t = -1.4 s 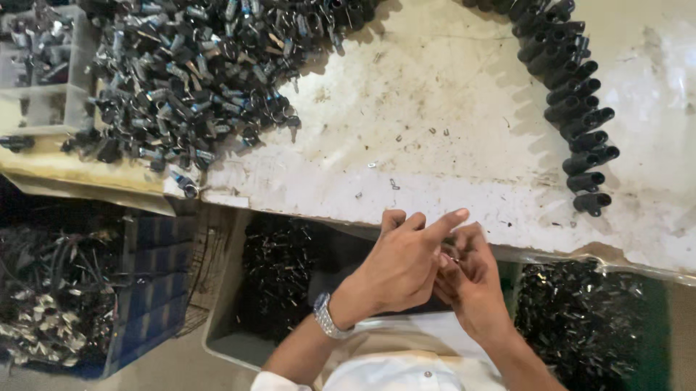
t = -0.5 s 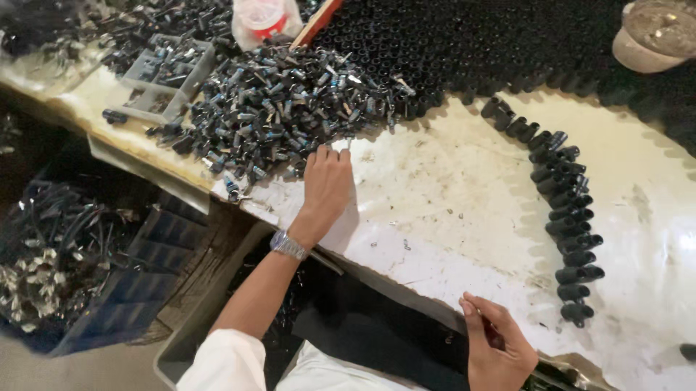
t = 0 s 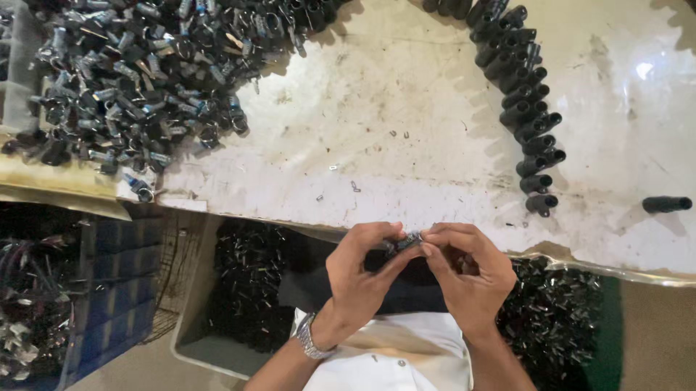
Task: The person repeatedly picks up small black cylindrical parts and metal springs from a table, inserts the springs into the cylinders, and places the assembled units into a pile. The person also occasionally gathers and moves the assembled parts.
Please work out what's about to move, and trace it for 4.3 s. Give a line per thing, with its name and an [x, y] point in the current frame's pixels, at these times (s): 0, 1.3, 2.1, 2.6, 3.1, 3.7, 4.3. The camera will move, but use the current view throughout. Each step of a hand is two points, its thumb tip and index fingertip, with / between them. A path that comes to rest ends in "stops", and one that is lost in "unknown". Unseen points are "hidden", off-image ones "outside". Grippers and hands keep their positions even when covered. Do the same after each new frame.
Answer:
grey lock core with keys: [407, 241] [496, 229] [502, 233] [483, 231] hidden hidden hidden
black cylindrical housing: hidden hidden outside [422, 102] [418, 252] [286, 217] hidden
left hand: [413, 251]/[394, 228] [487, 253]/[498, 276] outside [411, 100]/[437, 91] [398, 261]/[429, 229] [283, 219]/[300, 201] [340, 109]/[356, 99]
right hand: [429, 243]/[436, 236] [498, 236]/[509, 231] [513, 230]/[497, 218] [493, 242]/[488, 225] [418, 267]/[415, 262] [411, 226]/[413, 214] [404, 185]/[414, 142]

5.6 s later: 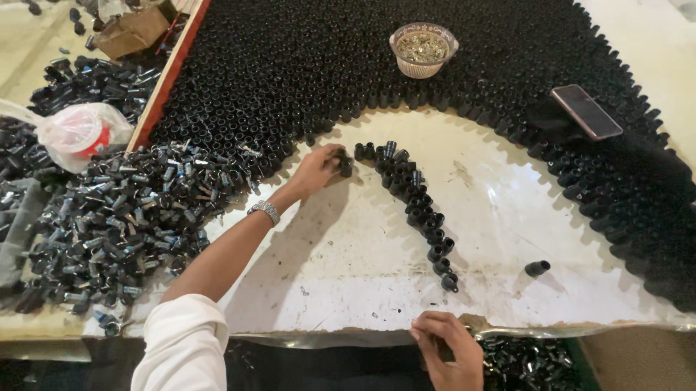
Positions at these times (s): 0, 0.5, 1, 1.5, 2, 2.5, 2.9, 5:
bunch of black cylindrical housings: [413, 195] [419, 202] [394, 218] [377, 246] stops
left hand: [343, 160]/[347, 144] [376, 88]/[411, 121] [338, 163]/[359, 163] [327, 229]/[325, 211] [227, 209]/[219, 202] [244, 154]/[252, 146] [237, 177]/[232, 171] [345, 318]/[344, 297]
right hand: [414, 331]/[418, 323] [434, 128]/[428, 130] [369, 162]/[364, 170] [348, 199]/[342, 205] [398, 139]/[399, 140] [481, 306]/[476, 295] [419, 341]/[422, 322] unknown

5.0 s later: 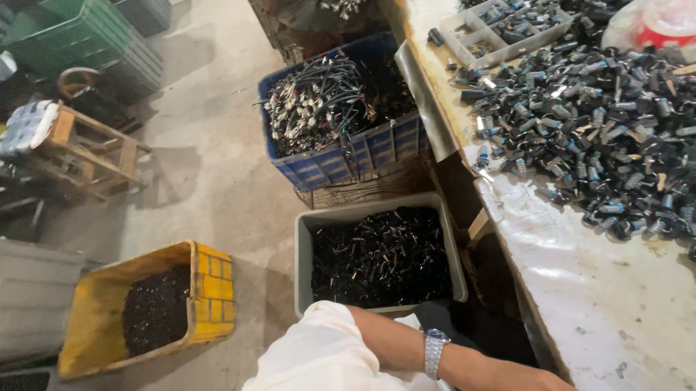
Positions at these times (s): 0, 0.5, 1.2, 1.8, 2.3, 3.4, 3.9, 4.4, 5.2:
black cylindrical housing: hidden hidden outside outside hidden [639, 368] [639, 368] outside outside
left hand: outside outside outside outside outside outside [544, 347]/[594, 359] outside outside

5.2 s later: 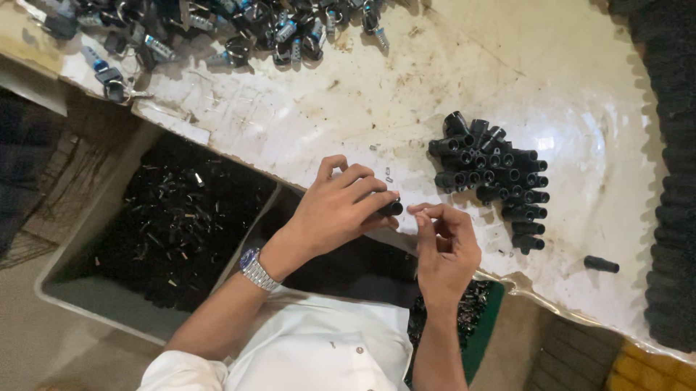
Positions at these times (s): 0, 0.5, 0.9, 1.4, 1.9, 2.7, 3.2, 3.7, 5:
black cylindrical housing: [389, 209] [389, 206] [386, 183] [407, 166] [407, 166] [407, 166] [322, 188] hidden hidden
grey lock core with keys: hidden hidden hidden hidden [415, 230] [408, 247] [419, 253] hidden hidden
left hand: [387, 222]/[393, 194] [385, 219]/[392, 195] [388, 199]/[395, 174] [356, 39]/[372, 29] [419, 239]/[428, 226] [382, 239]/[403, 190] [338, 187]/[341, 171] [355, 222]/[364, 200] unknown
right hand: [414, 215]/[425, 210] [401, 216]/[405, 208] [403, 225]/[418, 210] [407, 266]/[418, 256] [425, 239]/[433, 234] [425, 245]/[415, 238] [435, 270]/[419, 235] [396, 277]/[400, 269] unknown

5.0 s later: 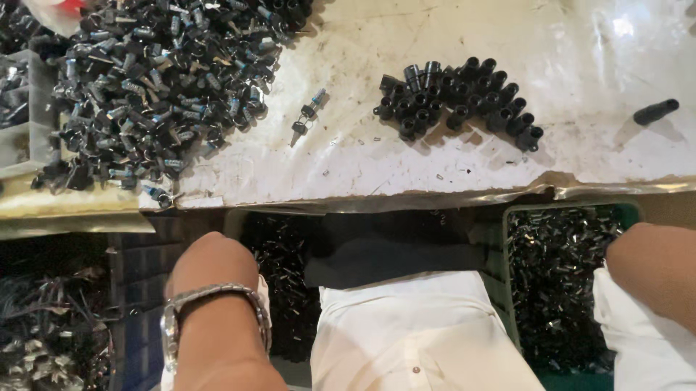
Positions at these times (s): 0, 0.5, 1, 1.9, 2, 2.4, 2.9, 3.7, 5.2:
grey and blue lock core with keys: [312, 108] [312, 108] [312, 108] [318, 133] [319, 131] [311, 139] [301, 226] [403, 204] [453, 195]

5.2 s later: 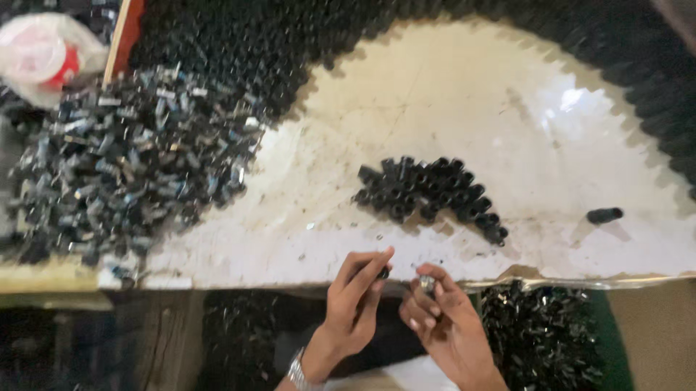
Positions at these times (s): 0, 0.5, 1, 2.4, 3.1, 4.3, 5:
black cylindrical housing: [382, 273] [389, 300] [241, 341] hidden hidden hidden hidden
grey lock core with keys: hidden hidden hidden [389, 282] [407, 303] hidden hidden
left hand: [373, 284]/[386, 250] [379, 304]/[376, 264] [254, 324]/[260, 299] [379, 281]/[383, 281] [402, 309]/[397, 300] [370, 308]/[376, 281] [222, 345]/[231, 336]
right hand: [441, 283]/[417, 268] [403, 310]/[400, 306] [370, 285]/[376, 244] [401, 284]/[403, 279] [413, 303]/[413, 284] [393, 322]/[387, 320] [277, 348]/[270, 289]

